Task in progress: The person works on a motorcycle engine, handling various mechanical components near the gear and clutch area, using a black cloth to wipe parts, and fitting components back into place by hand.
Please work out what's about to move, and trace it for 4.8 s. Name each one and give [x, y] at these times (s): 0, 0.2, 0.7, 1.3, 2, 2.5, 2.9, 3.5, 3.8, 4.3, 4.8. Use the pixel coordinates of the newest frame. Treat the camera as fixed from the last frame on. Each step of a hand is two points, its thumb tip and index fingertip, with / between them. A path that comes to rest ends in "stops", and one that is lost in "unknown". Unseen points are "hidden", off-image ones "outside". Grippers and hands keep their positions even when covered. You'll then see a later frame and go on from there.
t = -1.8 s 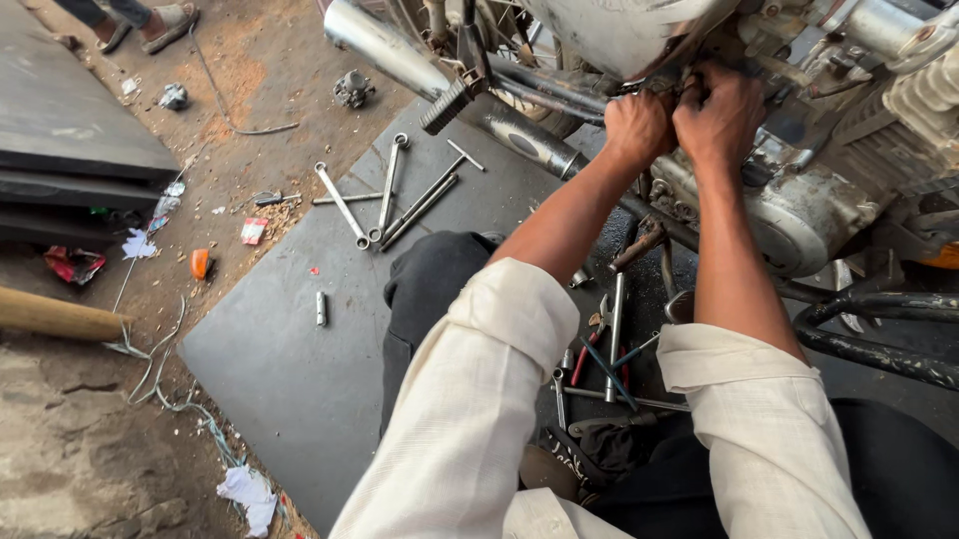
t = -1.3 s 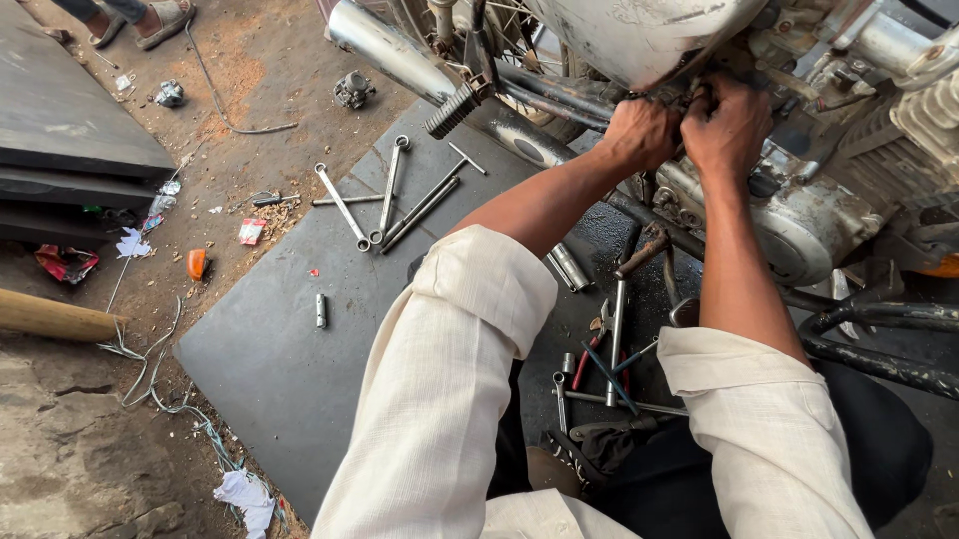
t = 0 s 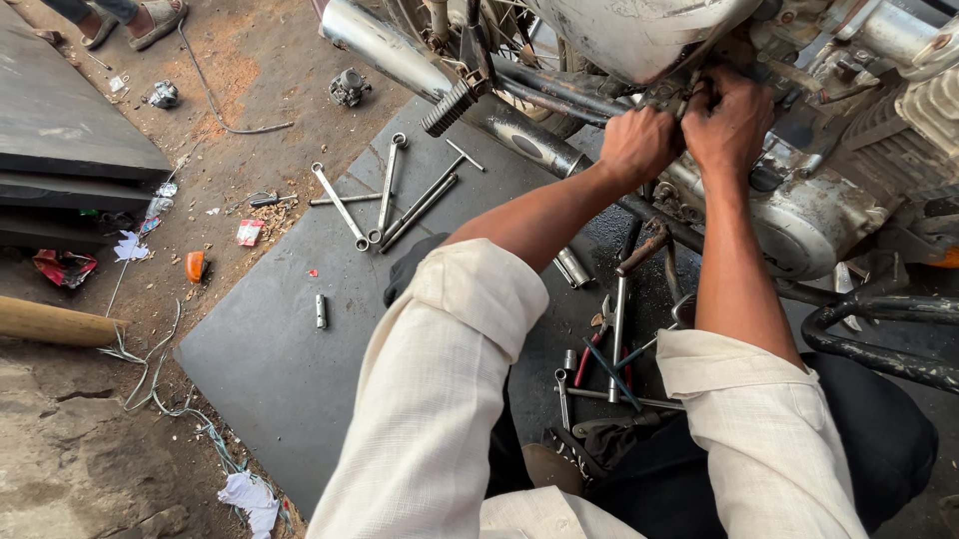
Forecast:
left hand: [675, 131]/[655, 143] [674, 123]/[662, 133] [674, 121]/[664, 124] [678, 131]/[654, 142] [671, 147]/[650, 153] [664, 137]/[648, 141] [662, 134]/[659, 123] [675, 125]/[659, 131] stops
right hand: [708, 91]/[699, 84] [708, 90]/[700, 86] [706, 93]/[698, 86] [709, 96]/[700, 88] [706, 85]/[706, 82] [731, 91]/[715, 78] [725, 83]/[707, 73] [719, 86]/[704, 72] [708, 77]/[706, 78] [687, 74]/[699, 88] [687, 94]/[691, 88]

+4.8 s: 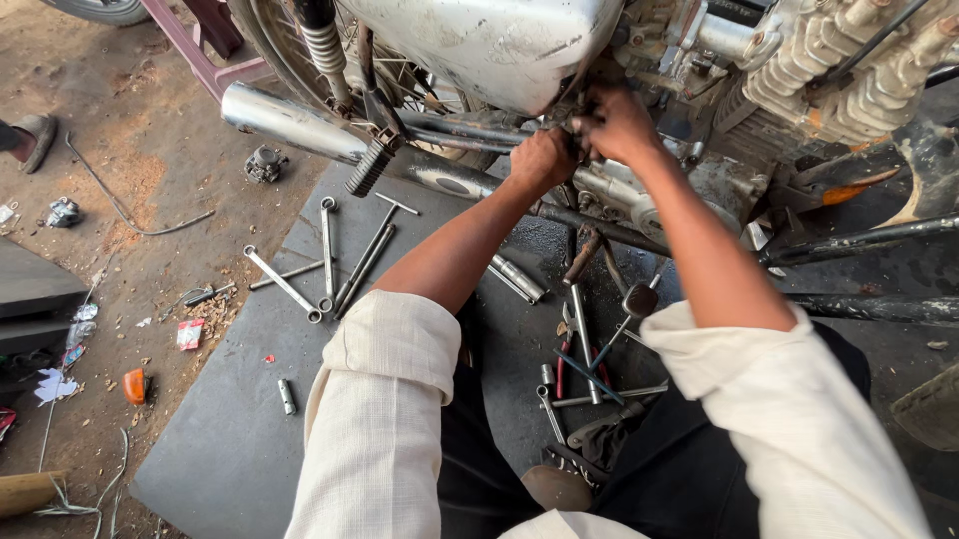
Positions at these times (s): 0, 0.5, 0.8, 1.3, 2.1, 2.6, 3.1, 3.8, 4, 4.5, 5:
thin dark metal spring rod: [577, 132] [557, 145] [560, 146] [557, 150] [563, 151] [563, 154] [566, 151] [562, 154] [560, 151] [565, 157] [563, 149]
left hand: [578, 148]/[561, 151] [567, 155]/[556, 151] [564, 161]/[556, 149] [561, 163]/[555, 157] [557, 164]/[562, 161] [562, 163]/[560, 158] [557, 164]/[555, 151] [562, 158]/[563, 150] stops
right hand: [579, 113]/[582, 107] [573, 151]/[564, 137] [585, 157]/[565, 149] [583, 152]/[564, 145] [581, 143]/[569, 138] [575, 154]/[566, 144] [580, 153]/[567, 131] [577, 156]/[571, 147] [581, 148]/[572, 144] [581, 153]/[563, 148] [588, 143]/[577, 143]

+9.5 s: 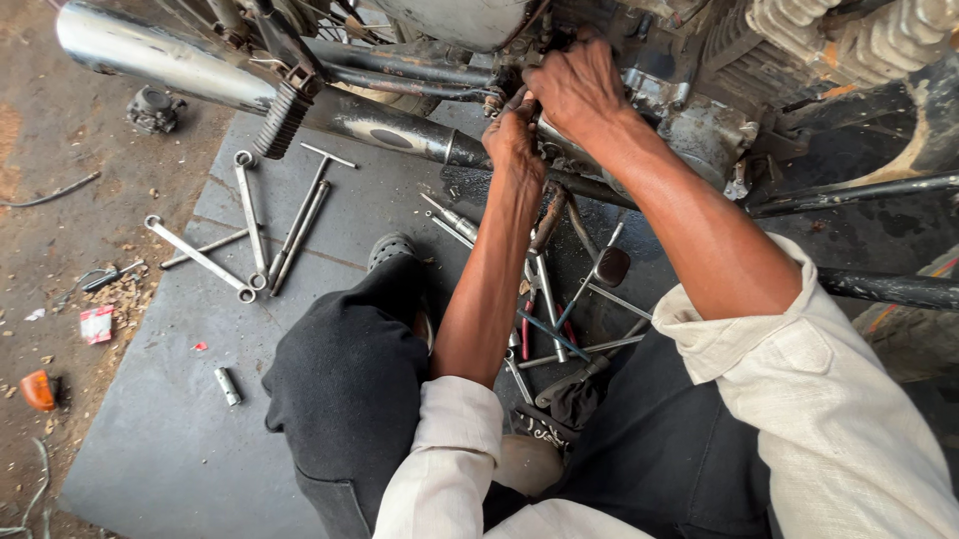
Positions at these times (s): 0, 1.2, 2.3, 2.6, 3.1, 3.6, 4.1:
thin dark metal spring rod: [532, 100] [531, 90] [531, 77] [534, 74] [532, 77] stops
left hand: [529, 98]/[527, 85] [525, 100]/[526, 77] [523, 95]/[521, 102] stops
right hand: [543, 76]/[546, 84] [536, 81]/[558, 73] [570, 79]/[548, 67] [573, 78]/[551, 65] [569, 93]/[550, 63] [575, 116]/[548, 66] [570, 108]/[548, 69]

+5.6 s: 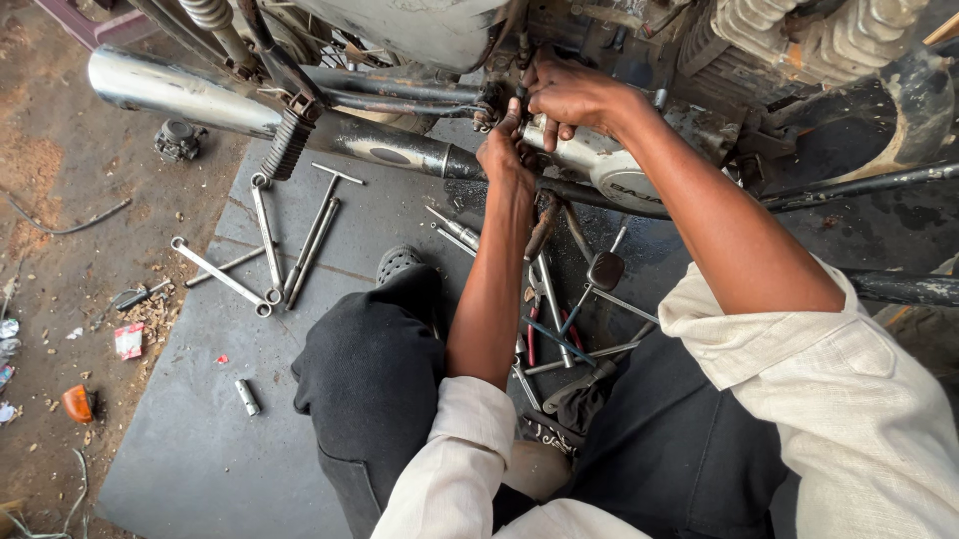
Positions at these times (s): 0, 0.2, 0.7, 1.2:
thin dark metal spring rod: [521, 94] [522, 96] [526, 103] [535, 77]
left hand: [511, 102]/[513, 124] [513, 102]/[514, 128] [509, 114]/[506, 125] [516, 102]/[524, 92]
right hand: [540, 111]/[531, 86] [539, 107]/[535, 89] [565, 86]/[547, 80] [575, 61]/[569, 60]

